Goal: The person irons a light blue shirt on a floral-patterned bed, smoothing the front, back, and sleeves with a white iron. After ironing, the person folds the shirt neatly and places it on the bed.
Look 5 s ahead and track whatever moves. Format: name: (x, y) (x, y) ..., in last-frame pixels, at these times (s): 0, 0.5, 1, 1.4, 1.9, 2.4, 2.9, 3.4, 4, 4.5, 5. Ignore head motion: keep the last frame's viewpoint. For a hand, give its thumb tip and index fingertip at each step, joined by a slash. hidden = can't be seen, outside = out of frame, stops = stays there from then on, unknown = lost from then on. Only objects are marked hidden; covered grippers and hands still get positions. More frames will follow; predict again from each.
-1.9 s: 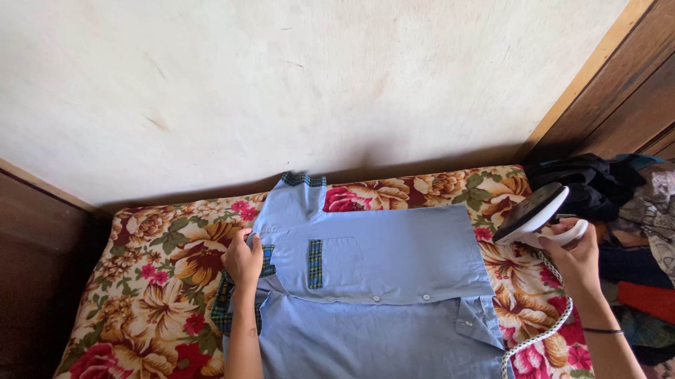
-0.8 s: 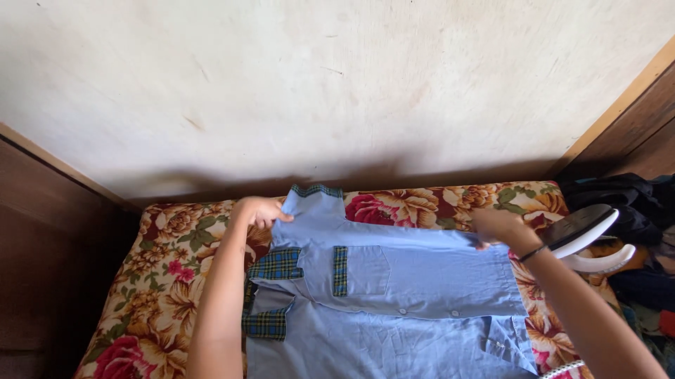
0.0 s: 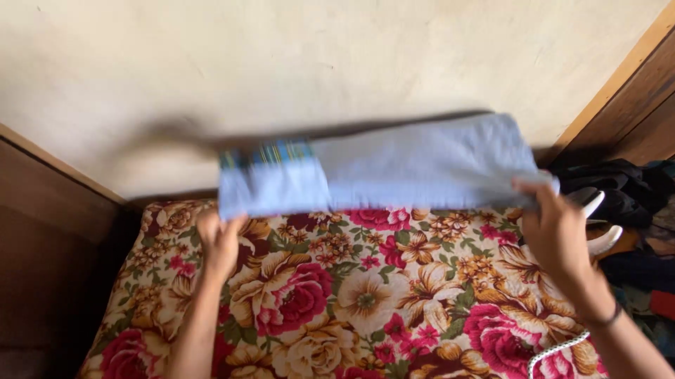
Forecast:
light blue shirt with plaid trim: (385, 168) (386, 239) (384, 240) (385, 245) (380, 244) stops
white electric iron: (585, 223) (585, 223) (585, 223) (585, 223) (585, 223) (585, 223) (585, 223) (559, 220) (447, 272) (445, 258) (448, 251)
left hand: (241, 210)/(238, 233) (269, 320)/(267, 324) (269, 372)/(300, 362) (266, 256)/(269, 261) (258, 255)/(257, 261) (256, 245)/(255, 242) (281, 309)/(265, 300) (268, 331)/(251, 339) (335, 318)/(345, 305) (381, 287)/(377, 279) (415, 272)/(405, 245)
right hand: (536, 203)/(518, 188) (523, 307)/(508, 305) (388, 291)/(373, 291) (478, 276)/(468, 270) (496, 265)/(509, 278) (500, 268)/(509, 285) (531, 285)/(542, 308) (576, 232)/(581, 234) (452, 269)/(447, 242) (444, 250)/(441, 226) (446, 243)/(443, 221)

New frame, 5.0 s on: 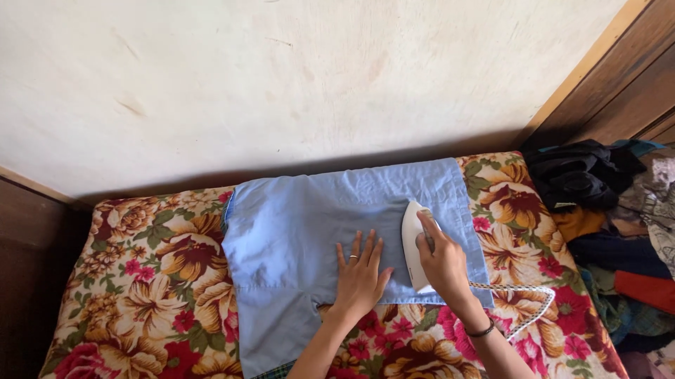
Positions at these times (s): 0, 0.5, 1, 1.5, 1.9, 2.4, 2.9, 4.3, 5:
white electric iron: (424, 247) (439, 247) (459, 280) (467, 254) (472, 254) (483, 270) (420, 279) (363, 277) (291, 302)
left hand: (392, 267)/(381, 240) (392, 267)/(381, 239) (396, 275)/(394, 248) (396, 274)/(397, 250) (396, 274)/(397, 250) (335, 350)/(306, 347) (301, 318)/(291, 331) (243, 287)/(234, 286) (233, 276)/(234, 277)
right hand: (422, 237)/(418, 214) (439, 234)/(439, 212) (460, 271)/(458, 245) (469, 243)/(469, 221) (471, 237)/(473, 216) (491, 267)/(490, 242) (418, 282)/(411, 265) (358, 280)/(353, 260) (271, 307)/(274, 290)

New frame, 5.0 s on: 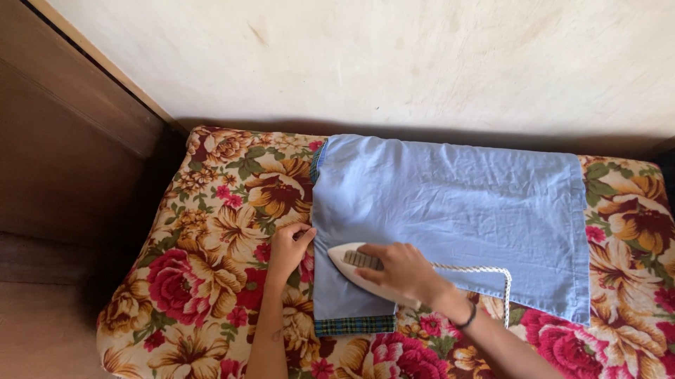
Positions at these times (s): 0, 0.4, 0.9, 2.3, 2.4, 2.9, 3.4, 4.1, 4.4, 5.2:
white electric iron: (374, 272) (347, 272) (340, 299) (425, 257) (393, 245) (385, 243) (564, 290) (345, 217) (392, 224) (477, 233)
left hand: (316, 231)/(315, 232) (319, 224)/(314, 232) (316, 221)/(315, 227) (328, 197)/(328, 198) (326, 195)/(323, 189) (320, 187)/(310, 195) (335, 189)/(328, 185) (299, 187)/(288, 186) (321, 197)/(310, 194) (326, 204)/(328, 199)
right hand: (356, 271)/(356, 256) (329, 268)/(336, 252) (317, 299)/(325, 283) (412, 255)/(411, 235) (376, 245)/(378, 228) (365, 237)/(370, 223) (560, 284)/(563, 262) (325, 212)/(331, 195) (376, 215)/(380, 202) (460, 227)/(464, 208)

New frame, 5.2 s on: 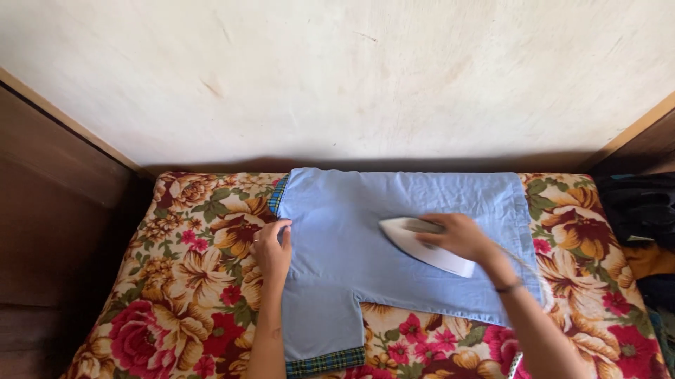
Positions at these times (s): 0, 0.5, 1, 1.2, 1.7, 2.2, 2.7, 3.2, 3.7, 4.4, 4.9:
white electric iron: (428, 244) (380, 239) (473, 291) (396, 278) (431, 288) (462, 291) (330, 235) (342, 263) (305, 240) (326, 258) (349, 241)
left hand: (288, 230)/(290, 225) (281, 230)/(285, 225) (286, 247)/(268, 234) (326, 266)/(310, 245) (354, 271)/(345, 246) (362, 270)/(345, 242) (293, 235)/(277, 212) (280, 238)/(269, 218) (255, 233)/(259, 223) (282, 234)/(280, 226) (323, 243)/(310, 220)
right hand: (411, 240)/(415, 222) (365, 229)/(372, 215) (467, 293)/(463, 275) (383, 278)/(380, 259) (423, 280)/(422, 263) (471, 287)/(454, 260) (316, 223)/(311, 207) (333, 256)/(322, 241) (288, 230)/(283, 214) (311, 246)/(305, 229) (339, 227)/(331, 215)

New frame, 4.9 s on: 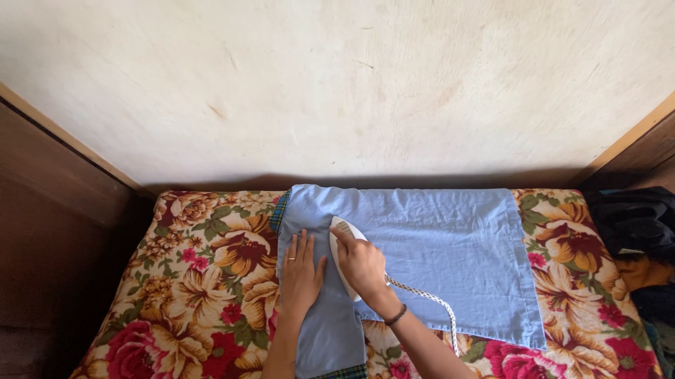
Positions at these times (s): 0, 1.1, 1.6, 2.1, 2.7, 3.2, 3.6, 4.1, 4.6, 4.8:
white electric iron: (352, 256) (399, 284) (411, 271) (416, 261) (431, 262) (451, 258) (477, 300) (492, 287) (507, 256) (514, 277)
left hand: (325, 258)/(312, 235) (357, 264)/(341, 239) (357, 263)/(342, 240) (358, 264)/(345, 241) (386, 266)/(379, 244) stops
right hand: (342, 242)/(333, 230) (394, 273)/(387, 254) (402, 259)/(397, 242) (412, 247)/(406, 230) (427, 248)/(422, 230) (451, 243)/(446, 224) (477, 286)/(471, 266) (485, 271)/(481, 251) (508, 235)/(506, 219) (513, 264)/(511, 245)

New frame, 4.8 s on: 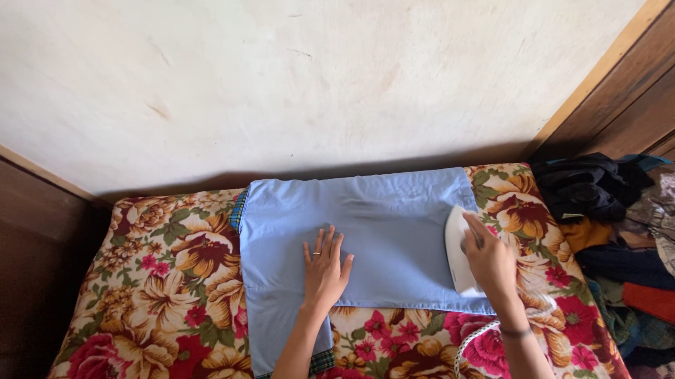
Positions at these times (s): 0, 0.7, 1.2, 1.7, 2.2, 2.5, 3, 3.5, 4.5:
white electric iron: (466, 251) (468, 225) (484, 290) (348, 290) (340, 279) (415, 259) (513, 263) (570, 226) (566, 237)
left hand: (351, 257)/(342, 237) (350, 256)/(342, 238) (348, 255)/(342, 239) (276, 236)/(278, 227) (255, 250)/(249, 242) (259, 253)/(252, 238) (260, 252)/(254, 240) (259, 259)/(261, 252) (248, 314)/(269, 303)
right hand: (464, 238)/(463, 220) (474, 205)/(470, 190) (493, 285)/(486, 268) (339, 292)/(332, 275) (328, 277)/(331, 259) (406, 251)/(413, 237) (512, 247)/(526, 239) (572, 255)/(594, 246) (489, 320)/(481, 298)

